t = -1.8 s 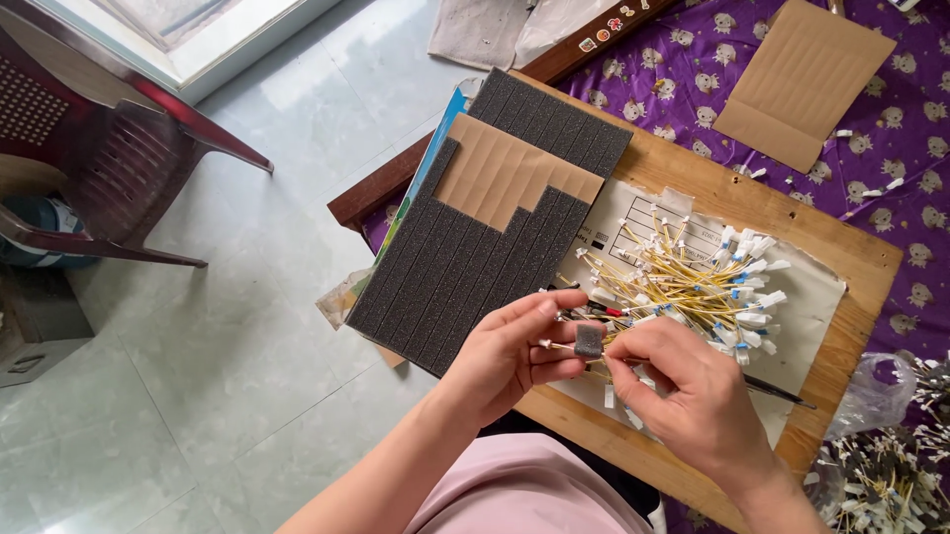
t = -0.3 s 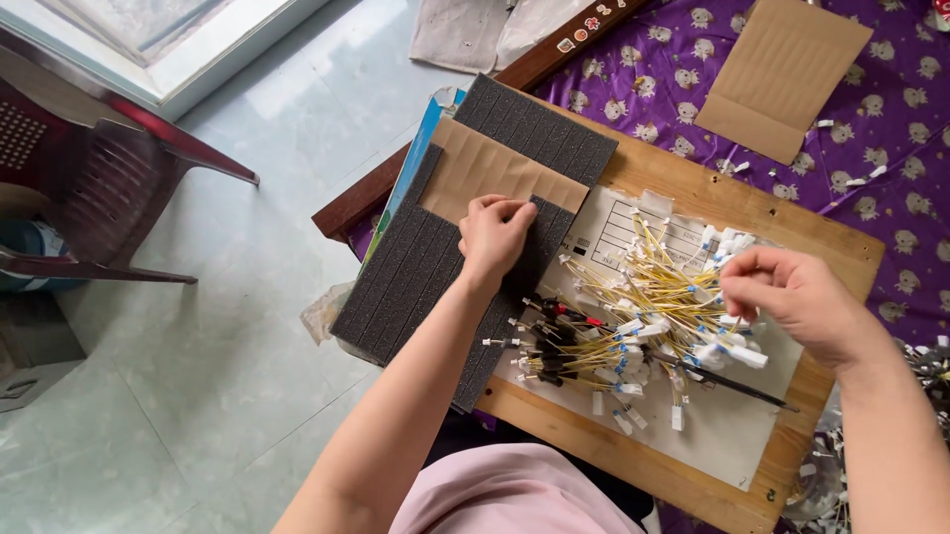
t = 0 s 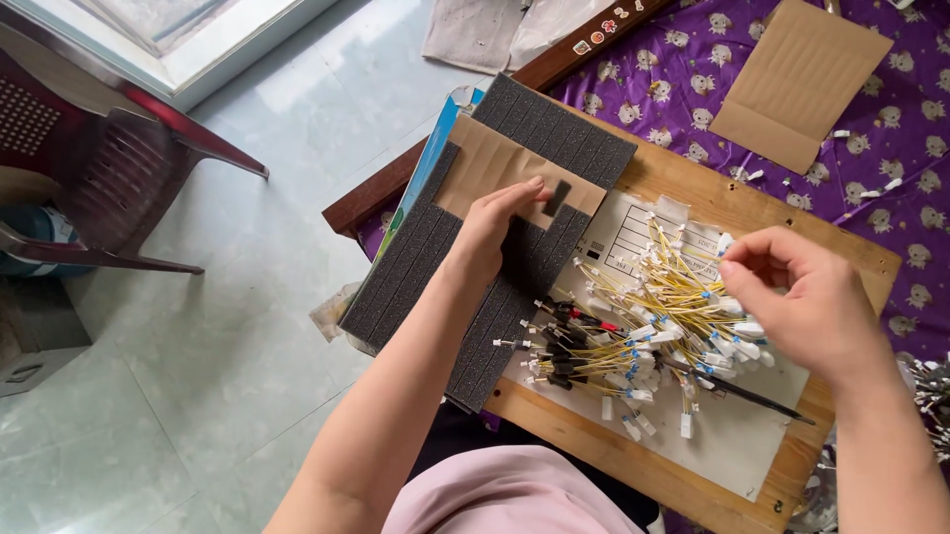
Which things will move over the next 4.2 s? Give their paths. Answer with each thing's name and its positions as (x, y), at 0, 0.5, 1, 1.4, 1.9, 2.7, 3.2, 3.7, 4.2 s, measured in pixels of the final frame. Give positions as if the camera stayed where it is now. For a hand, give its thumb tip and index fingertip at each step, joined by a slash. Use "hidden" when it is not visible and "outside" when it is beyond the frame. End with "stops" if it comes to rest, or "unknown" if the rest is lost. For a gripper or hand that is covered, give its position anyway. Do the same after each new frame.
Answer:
yellow wire with white connectors: (721, 270) (589, 314) (595, 327) (595, 331) (587, 347) (594, 357) (593, 371) hidden hidden
small dark foam piece: (557, 197) (531, 251) (580, 330) (580, 324) (582, 322) (584, 350) hidden hidden hidden
left hand: (542, 186)/(550, 195) (520, 268)/(515, 238) (583, 339)/(576, 334) (587, 327)/(575, 329) (532, 292)/(590, 330) (570, 365)/(580, 294) (581, 384)/(590, 365) (539, 261)/(538, 245) (564, 205)/(575, 223)
right hand: (725, 272)/(724, 271) (592, 321)/(588, 317) (600, 332)/(600, 318) (599, 333)/(599, 317) (604, 351)/(605, 359) (605, 366)/(606, 374) (611, 375)/(606, 382) (670, 312)/(680, 318) (747, 281)/(741, 268)

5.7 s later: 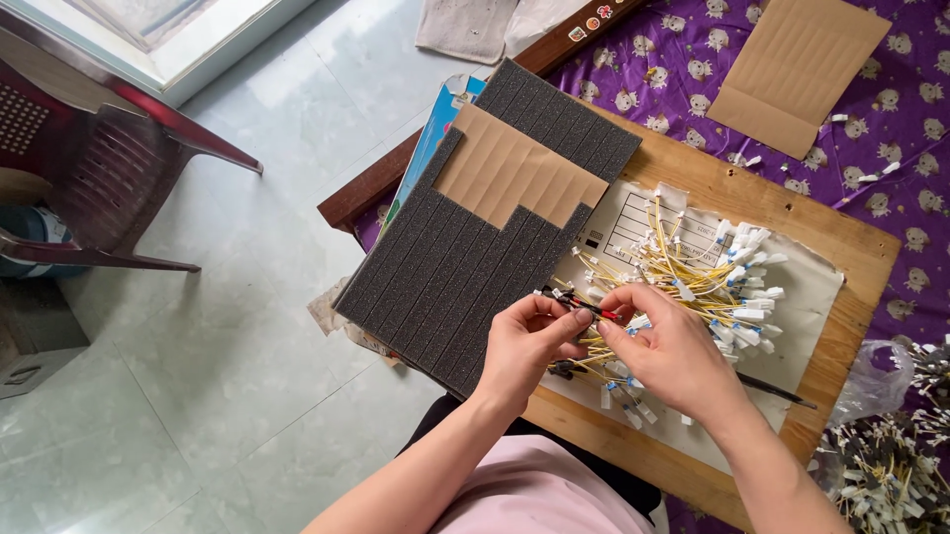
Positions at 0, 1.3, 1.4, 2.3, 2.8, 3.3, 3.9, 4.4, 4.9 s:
yellow wire with white connectors: (597, 322) (598, 348) (596, 350) hidden hidden hidden hidden hidden hidden
small dark foam piece: (583, 316) (583, 347) (584, 349) hidden hidden hidden hidden hidden hidden
yellow wire with white connectors: hidden hidden hidden (648, 231) (728, 190) (603, 300) (591, 304) (602, 318) (606, 311)
small dark foam piece: (580, 214) (580, 214) (580, 214) (578, 215) (583, 212) (573, 203) (533, 278) (587, 313) (590, 317)
left hand: (586, 313)/(573, 315) (563, 333)/(585, 295) (576, 356)/(589, 300) (576, 222)/(566, 223) (572, 211)/(580, 233) (564, 207)/(561, 208) (526, 285)/(523, 270) (589, 323)/(578, 320) (577, 314)/(564, 319)
right hand: (604, 327)/(600, 310) (604, 357)/(604, 363) (603, 361)/(606, 371) (648, 247)/(651, 245) (719, 218)/(716, 216) (622, 314)/(609, 303) (607, 317)/(594, 309) (608, 318)/(594, 298) (614, 316)/(608, 310)

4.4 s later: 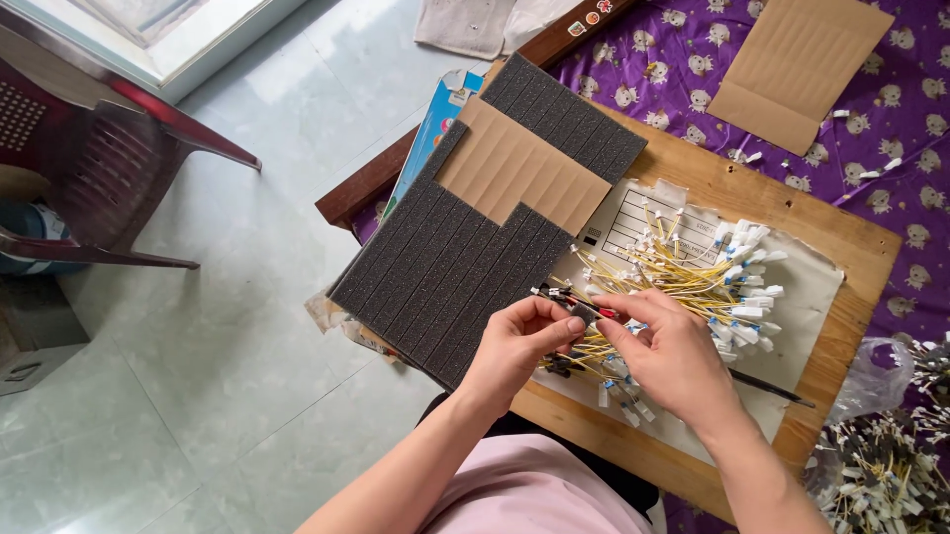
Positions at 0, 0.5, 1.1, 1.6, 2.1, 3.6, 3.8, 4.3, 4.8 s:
yellow wire with white connectors: (600, 319) (603, 312) (599, 351) (598, 361) (593, 364) hidden hidden hidden hidden
small dark foam piece: (583, 314) (586, 318) (582, 360) (583, 359) hidden hidden hidden hidden hidden
yellow wire with white connectors: hidden hidden hidden hidden hidden (632, 280) (665, 278) (699, 252) (595, 305)
small dark foam piece: (456, 132) (456, 132) (456, 132) (456, 132) (456, 132) (434, 136) (426, 164) (426, 226) (504, 294)
left hand: (586, 324)/(576, 321) (574, 314)/(562, 320) (581, 368)/(591, 325) (576, 373)/(580, 294) (573, 364)/(579, 353) (415, 132)/(428, 135) (419, 161)/(426, 167) (421, 238)/(416, 181) (499, 302)/(495, 243)
right hand: (605, 319)/(591, 298) (611, 317)/(605, 311) (608, 357)/(607, 365) (606, 371)/(608, 385) (625, 356)/(617, 368) (641, 278)/(643, 284) (680, 268)/(680, 267) (725, 251)/(735, 241) (603, 312)/(596, 305)

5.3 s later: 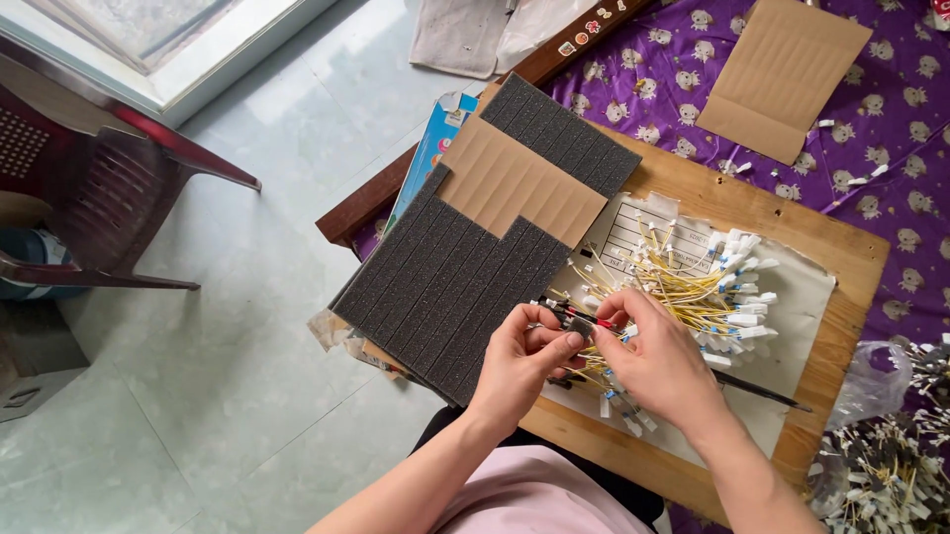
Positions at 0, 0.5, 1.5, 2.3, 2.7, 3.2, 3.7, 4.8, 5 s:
yellow wire with white connectors: (594, 326) (596, 328) (583, 347) (589, 362) hidden hidden hidden hidden hidden
small dark foam piece: (579, 328) (584, 319) (561, 346) hidden hidden hidden hidden hidden hidden
yellow wire with white connectors: hidden hidden hidden hidden hidden (686, 299) (660, 308) (593, 326) (593, 327)
small dark foam piece: (438, 175) (438, 175) (438, 175) (438, 175) (438, 175) (438, 172) hidden (577, 325) (578, 324)
left hand: (579, 337)/(558, 326) (586, 317)/(555, 320) (569, 356)/(566, 323) (573, 373)/(577, 361) (480, 245)/(488, 236) (437, 187)/(440, 157) (392, 161)/(397, 153) (573, 337)/(541, 282) (576, 333)/(540, 283)
right hand: (597, 331)/(600, 318) (601, 337)/(594, 315) (596, 356)/(591, 361) (614, 353)/(606, 359) (662, 308)/(661, 313) (693, 308)/(695, 319) (661, 314)/(658, 314) (597, 329)/(601, 315) (597, 331)/(601, 316)

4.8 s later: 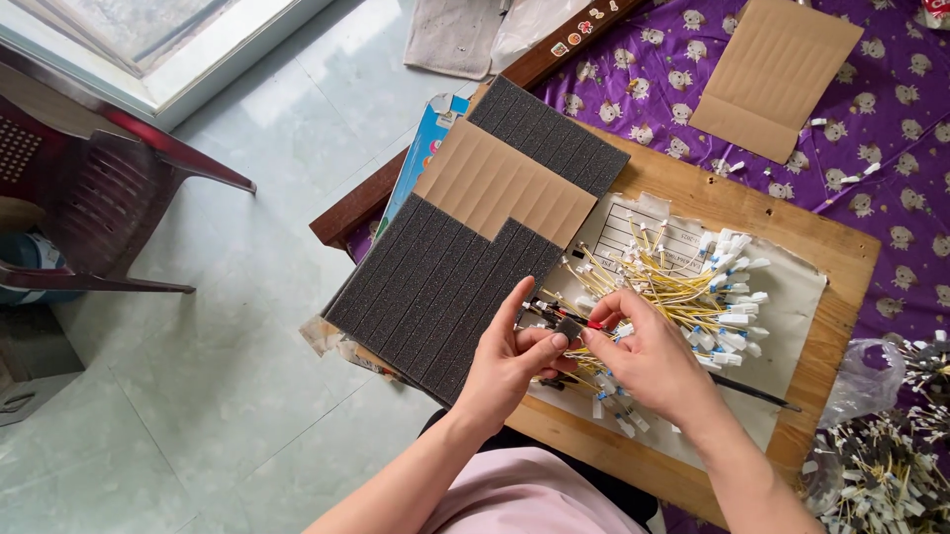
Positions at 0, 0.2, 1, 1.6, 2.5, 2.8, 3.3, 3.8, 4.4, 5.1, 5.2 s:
yellow wire with white connectors: (583, 331) (583, 332) (583, 335) (579, 356) (585, 387) (579, 355) hidden hidden hidden hidden hidden
yellow wire with white connectors: hidden hidden hidden hidden hidden hidden hidden (706, 282) (576, 323) (580, 334) (583, 334)
small dark foam piece: (512, 228) (512, 228) (512, 228) (512, 228) (512, 228) (512, 228) (513, 234) (501, 239) (526, 305) (571, 327) (574, 326)
left hand: (563, 341)/(531, 287) (566, 338)/(531, 288) (574, 321)/(526, 285) (527, 308)/(576, 334) (574, 398)/(578, 341) (560, 355)/(565, 345) (513, 245)/(504, 234) (506, 218)/(512, 227) (523, 316)/(523, 298) (577, 326)/(569, 330) (579, 322)/(568, 329)
right hand: (587, 334)/(592, 319) (587, 336)/(592, 320) (588, 339)/(587, 319) (593, 360)/(589, 365) (587, 394)/(591, 404) (669, 300)/(665, 311) (656, 299)/(655, 307) (725, 271)/(726, 261) (588, 328)/(579, 323) (591, 337)/(583, 319) (593, 337)/(586, 319)

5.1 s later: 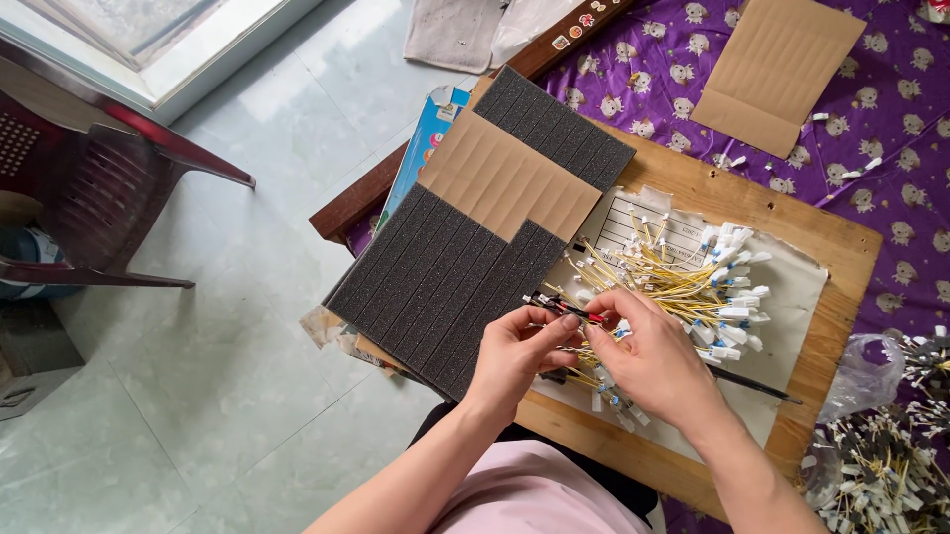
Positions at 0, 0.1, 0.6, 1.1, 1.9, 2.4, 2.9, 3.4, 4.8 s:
yellow wire with white connectors: (582, 326) (585, 326) (578, 346) (580, 343) (582, 364) hidden hidden hidden hidden
small dark foam piece: (573, 319) (576, 318) (562, 328) (562, 339) hidden hidden hidden hidden hidden
yellow wire with white connectors: hidden hidden hidden hidden hidden hidden (660, 292) (611, 304) (588, 320)
small dark foam piece: hidden hidden (527, 228) (527, 228) (527, 228) (527, 228) (530, 228) (533, 230) (571, 318)
left hand: (579, 318)/(571, 323) (581, 314)/(570, 321) (528, 295)/(579, 321) (532, 310)/(552, 287) (571, 368)/(575, 357) (515, 256)/(511, 237) (516, 229)/(517, 229) (528, 232)/(532, 240) (578, 325)/(568, 326)
right hand: (593, 329)/(584, 311) (595, 329)/(587, 311) (595, 348)/(589, 349) (591, 353)/(587, 354) (598, 362)/(590, 372) (640, 298)/(647, 307) (665, 301)/(670, 297) (627, 326)/(627, 317) (599, 327)/(588, 306)

